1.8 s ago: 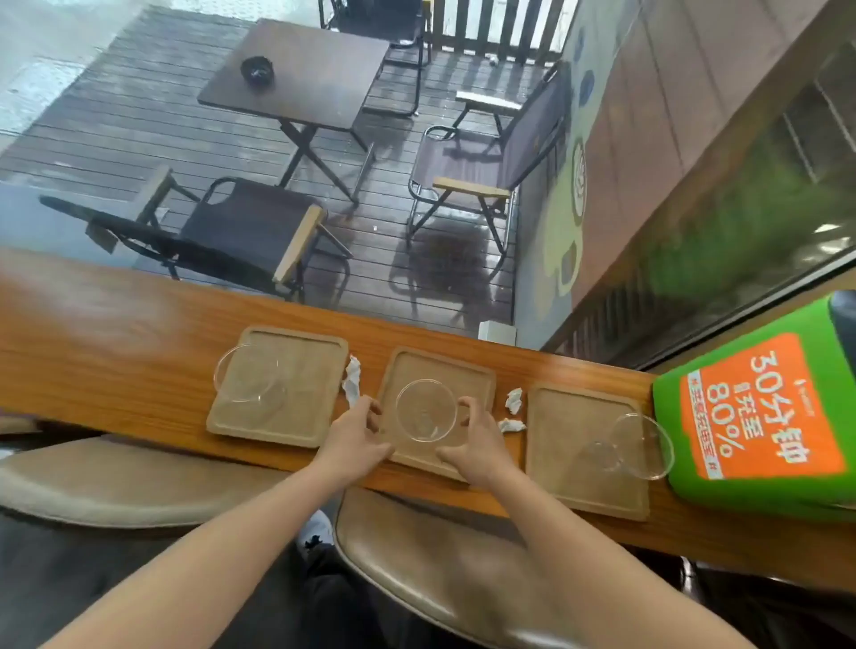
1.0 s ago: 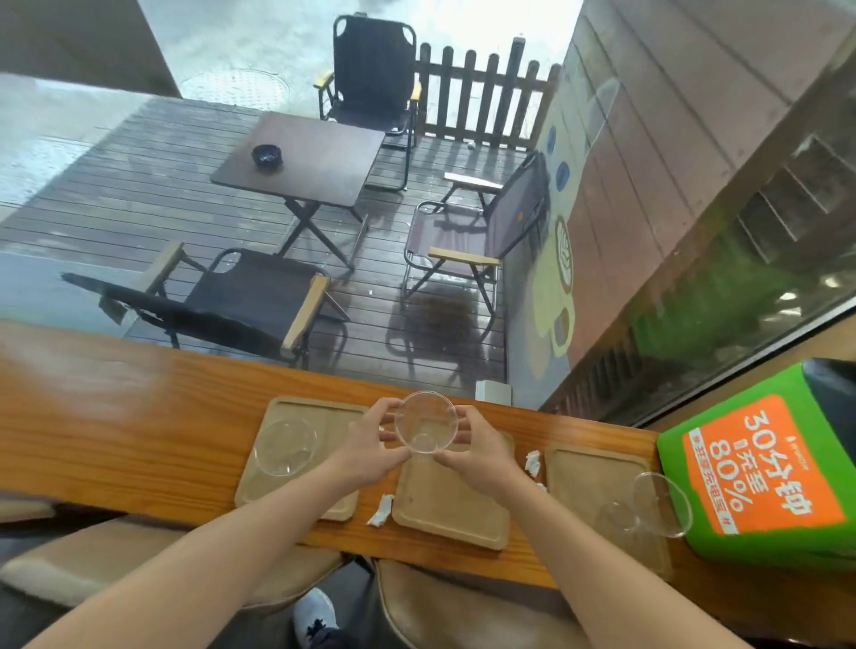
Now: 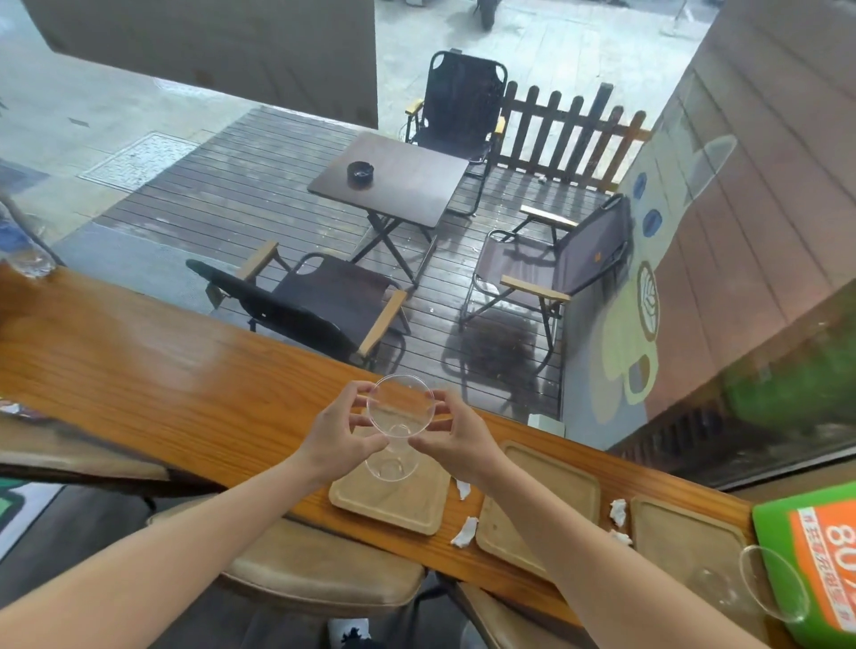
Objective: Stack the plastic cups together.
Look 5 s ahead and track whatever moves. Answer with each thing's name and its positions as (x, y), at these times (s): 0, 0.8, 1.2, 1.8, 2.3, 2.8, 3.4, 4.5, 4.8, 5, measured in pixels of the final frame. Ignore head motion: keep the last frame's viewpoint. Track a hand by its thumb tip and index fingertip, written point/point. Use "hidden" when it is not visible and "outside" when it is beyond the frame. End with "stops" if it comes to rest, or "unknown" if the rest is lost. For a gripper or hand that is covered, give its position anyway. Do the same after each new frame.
clear plastic cup: (400, 408) (397, 443) (399, 450) stops
clear plastic cup: (758, 586) (758, 586) (758, 586) (758, 586) (758, 586) (758, 586) (763, 576) (475, 387) (417, 391) (408, 411)
left hand: (396, 437)/(381, 388) (391, 465)/(386, 419) (376, 472)/(386, 421) (530, 479)/(541, 459) (697, 613)/(715, 590) (704, 600)/(713, 570) (770, 609)/(755, 548) (482, 427)/(462, 369) (423, 432)/(404, 374) (411, 451)/(398, 394)
right hand: (405, 439)/(420, 395) (399, 463)/(412, 428) (405, 475)/(409, 443) (567, 491)/(573, 478) (741, 643)/(746, 629) (764, 644)/(796, 625) (743, 596)/(779, 570) (462, 428)/(484, 376) (402, 430)/(429, 379) (398, 452)/(421, 399)

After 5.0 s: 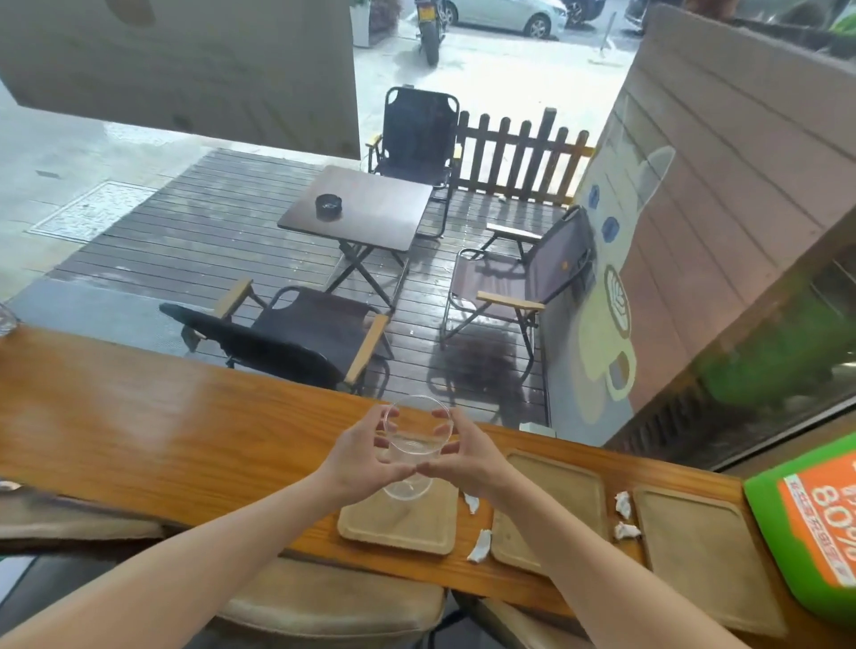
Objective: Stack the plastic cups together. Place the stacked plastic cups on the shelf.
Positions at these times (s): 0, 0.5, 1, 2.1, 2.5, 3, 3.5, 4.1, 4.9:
clear plastic cup: (407, 479) (407, 479) (409, 469) (407, 477) (438, 458) (709, 593) outside outside outside
clear plastic cup: (416, 427) (407, 451) (409, 464) (406, 472) (437, 453) (729, 607) outside hidden outside
clear plastic cup: (407, 483) (407, 483) (409, 473) (406, 481) (437, 461) (705, 603) outside outside outside
left hand: (424, 466)/(403, 411) (408, 481)/(396, 431) (403, 496)/(403, 438) (393, 502)/(398, 448) (435, 492)/(438, 437) outside/(735, 592) outside outside outside
right hand: (410, 469)/(426, 414) (412, 487)/(427, 438) (417, 501)/(418, 461) (408, 515)/(427, 456) (422, 485)/(447, 455) outside/(742, 604) outside unknown

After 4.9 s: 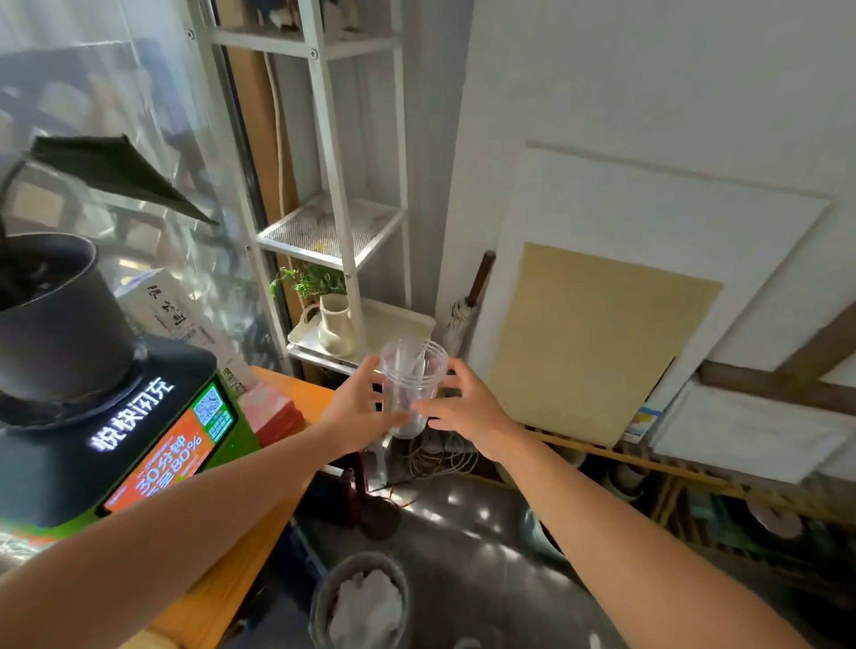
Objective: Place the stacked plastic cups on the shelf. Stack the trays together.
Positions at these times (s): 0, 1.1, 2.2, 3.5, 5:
clear plastic cup: (411, 381) (420, 277) (399, 321) hidden hidden
clear plastic cup: (412, 375) (419, 275) (399, 320) hidden hidden
clear plastic cup: (409, 389) (421, 279) (400, 322) hidden hidden
left hand: (415, 417)/(396, 355) (440, 277)/(408, 275) (404, 331)/(383, 314) (338, 482)/(322, 487) outside
right hand: (408, 404)/(426, 361) (429, 296)/(427, 273) (412, 330)/(408, 314) (350, 446)/(347, 444) outside

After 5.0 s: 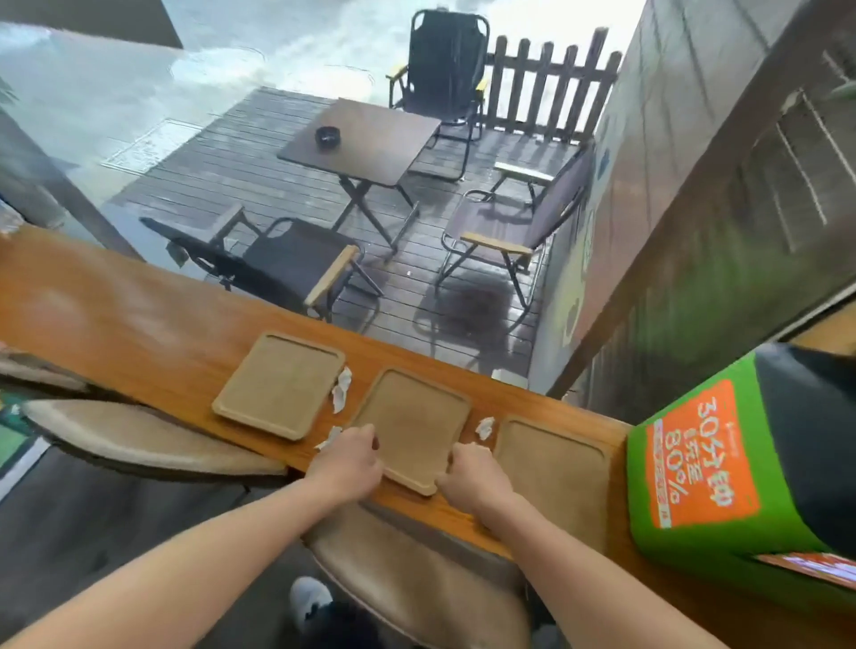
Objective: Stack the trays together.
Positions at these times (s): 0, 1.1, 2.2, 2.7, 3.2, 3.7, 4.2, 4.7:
square wooden tray: (409, 428) (411, 430) (308, 379) (289, 387) (294, 392) (295, 388) (282, 373) (282, 373)
left hand: (380, 454)/(379, 444) (367, 420)/(364, 411) (253, 372)/(258, 356) (230, 376)/(236, 359) (237, 384)/(241, 379) (236, 376)/(237, 378) (317, 377)/(314, 384) (482, 461)/(481, 465)
right hand: (445, 472)/(448, 472) (428, 445)/(456, 464) (315, 399)/(336, 395) (287, 401)/(308, 396) (290, 398)/(314, 398) (287, 404)/(298, 401) (374, 421)/(372, 425) (528, 488)/(529, 498)

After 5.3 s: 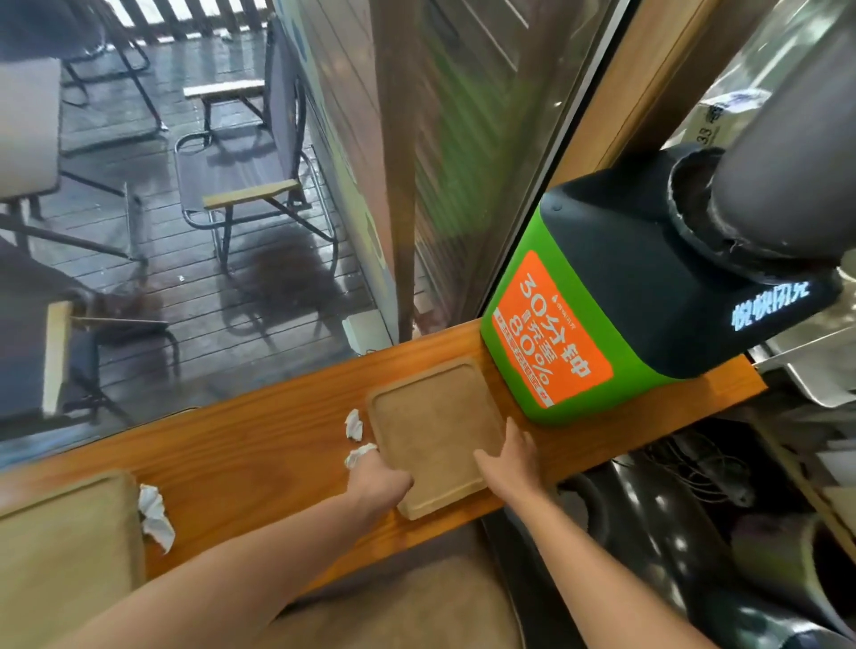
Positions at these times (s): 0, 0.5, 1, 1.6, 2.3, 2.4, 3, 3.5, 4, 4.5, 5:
square wooden tray: (64, 559) (64, 559) (64, 559) (64, 559) (64, 559) (64, 559) (64, 559) (64, 559) (112, 631) (130, 648) outside
square wooden tray: (439, 435) (440, 448) (273, 483) (47, 572) (37, 566) (40, 566) (38, 574) (33, 579) (38, 575) (61, 583) (27, 614)
left hand: (404, 478)/(405, 468) (392, 485)/(376, 456) (211, 549)/(202, 497) outside outside outside outside outside outside outside/(8, 610) outside
right hand: (475, 447)/(510, 415) (477, 458)/(497, 445) (315, 490)/(342, 464) (89, 585)/(134, 553) (61, 582)/(112, 540) (59, 581)/(116, 539) (48, 589)/(104, 548) (40, 601)/(100, 554) (63, 594)/(111, 557) (68, 569)/(134, 553) (35, 639)/(115, 589)

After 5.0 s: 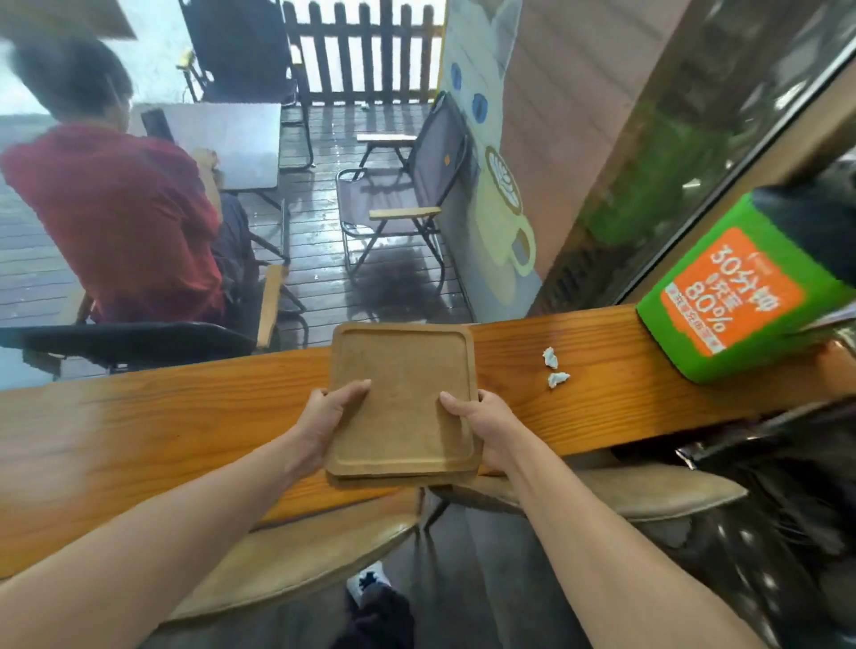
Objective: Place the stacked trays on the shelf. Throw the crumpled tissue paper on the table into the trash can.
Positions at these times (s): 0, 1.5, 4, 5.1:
square wooden tray: (403, 478) outside outside outside
square wooden tray: (403, 399) outside outside outside
square wooden tray: (403, 484) outside outside outside
left hand: (375, 379)/(349, 391) outside outside outside
right hand: (435, 398)/(450, 397) outside outside outside

